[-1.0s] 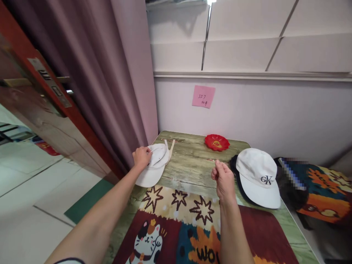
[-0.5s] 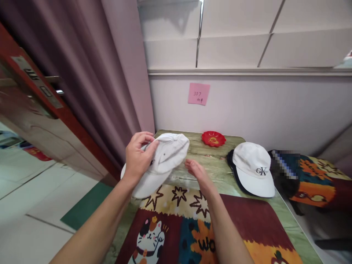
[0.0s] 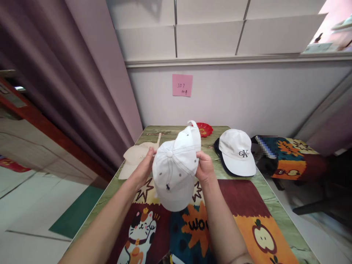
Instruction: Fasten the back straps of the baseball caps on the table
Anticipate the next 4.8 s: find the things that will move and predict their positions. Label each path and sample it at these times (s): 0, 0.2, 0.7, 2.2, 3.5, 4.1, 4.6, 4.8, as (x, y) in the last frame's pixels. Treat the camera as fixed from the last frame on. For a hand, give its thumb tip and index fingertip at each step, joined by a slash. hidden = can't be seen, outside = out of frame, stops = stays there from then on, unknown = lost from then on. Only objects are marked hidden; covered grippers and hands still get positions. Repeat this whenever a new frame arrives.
white cap with small dark polo logo: (175, 170) (177, 173) (185, 173) (181, 179) (174, 178) (177, 180) stops
left hand: (153, 148)/(166, 153) (160, 151)/(170, 157) (172, 167)/(174, 164) (178, 164)/(171, 157) (166, 164)/(164, 163) (171, 163)/(168, 161) (173, 165)/(170, 163) (170, 164)/(167, 163)
right hand: (192, 154)/(187, 147) (193, 155)/(190, 148) (204, 169)/(199, 161) (178, 164)/(177, 162) (176, 162)/(176, 163) (177, 163)/(177, 166) stops

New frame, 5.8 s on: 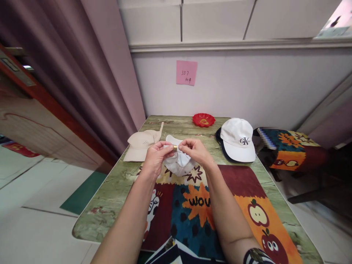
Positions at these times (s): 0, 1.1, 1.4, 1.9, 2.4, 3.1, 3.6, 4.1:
white cap with small dark polo logo: (179, 160) (178, 161) (178, 161) (178, 160) (178, 159) (179, 162) (175, 165) (173, 170)
left hand: (176, 146)/(171, 145) (175, 154)/(175, 152) (174, 154)/(175, 153) (174, 154)/(173, 153) (169, 149)/(168, 149) (163, 155)/(169, 153) (151, 137)/(161, 134) (158, 143)/(165, 141)
right hand: (179, 147)/(180, 150) (179, 152)/(180, 154) (180, 152)/(180, 154) (179, 152)/(181, 153) (190, 152)/(189, 153) (199, 137)/(196, 141) (209, 147)/(182, 147) (194, 194)/(192, 187)

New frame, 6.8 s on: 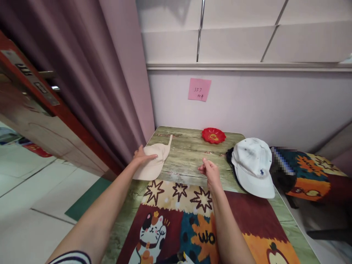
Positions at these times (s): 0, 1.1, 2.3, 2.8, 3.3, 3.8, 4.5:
beige baseball cap: (152, 160) (200, 174) (209, 173) (209, 173) (209, 172) stops
left hand: (156, 156)/(143, 147) (181, 157)/(185, 169) (188, 163)/(188, 163) (195, 162)/(191, 156) (195, 168)/(192, 161) (193, 164)/(193, 163) (196, 165)/(198, 158)
right hand: (204, 158)/(203, 168) (211, 169)/(206, 162) (225, 158)/(218, 159) (203, 163)/(202, 166) (203, 164)/(201, 167) (204, 164)/(202, 168) (200, 161)/(198, 165)

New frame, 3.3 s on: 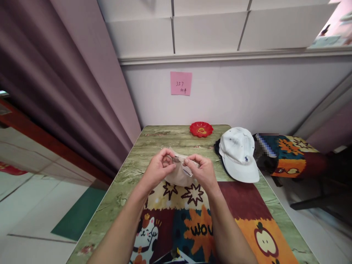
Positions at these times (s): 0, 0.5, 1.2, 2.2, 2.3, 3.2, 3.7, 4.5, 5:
beige baseball cap: (179, 171) (179, 170) (179, 167) (180, 163) stops
left hand: (178, 166)/(175, 159) (177, 162)/(176, 161) (179, 162)/(181, 155) (177, 160)/(176, 158) (177, 160)/(176, 158) (178, 163)/(176, 161) (175, 163)/(174, 159) (177, 164)/(177, 162) (180, 165)/(180, 163)

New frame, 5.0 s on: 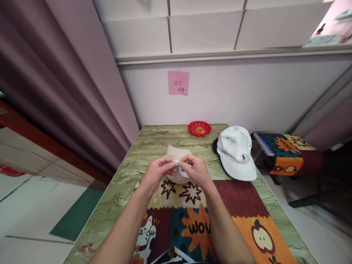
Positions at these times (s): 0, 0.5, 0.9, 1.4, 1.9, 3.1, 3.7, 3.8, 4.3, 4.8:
left hand: (177, 164)/(176, 162) (177, 165)/(176, 162) (174, 164)/(172, 162) (176, 165)/(175, 164) (171, 163)/(166, 166) (169, 167)/(169, 166) (174, 175)/(176, 166) (174, 174)/(175, 167) (174, 175)/(174, 170) (171, 171)/(169, 169)
right hand: (179, 163)/(180, 165) (181, 164)/(180, 167) (183, 165)/(183, 167) (185, 161)/(183, 168) (185, 165)/(187, 168) (185, 164)/(188, 169) (179, 167)/(180, 171) (179, 168)/(181, 171) (176, 169)/(179, 172) (184, 164)/(183, 167)

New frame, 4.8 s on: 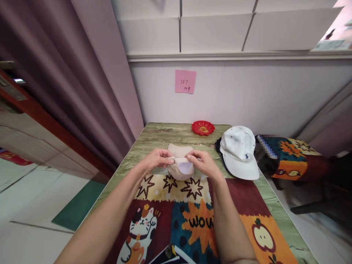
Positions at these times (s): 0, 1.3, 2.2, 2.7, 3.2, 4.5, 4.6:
beige baseball cap: (180, 161) (172, 171) (175, 162) (173, 155) (262, 86) (241, 147) (241, 147)
left hand: (175, 162)/(173, 161) (152, 148)/(168, 143) (153, 149)/(168, 139) (155, 153)/(166, 145) (181, 184)/(183, 184) (182, 186)/(184, 186) (182, 186)/(184, 186)

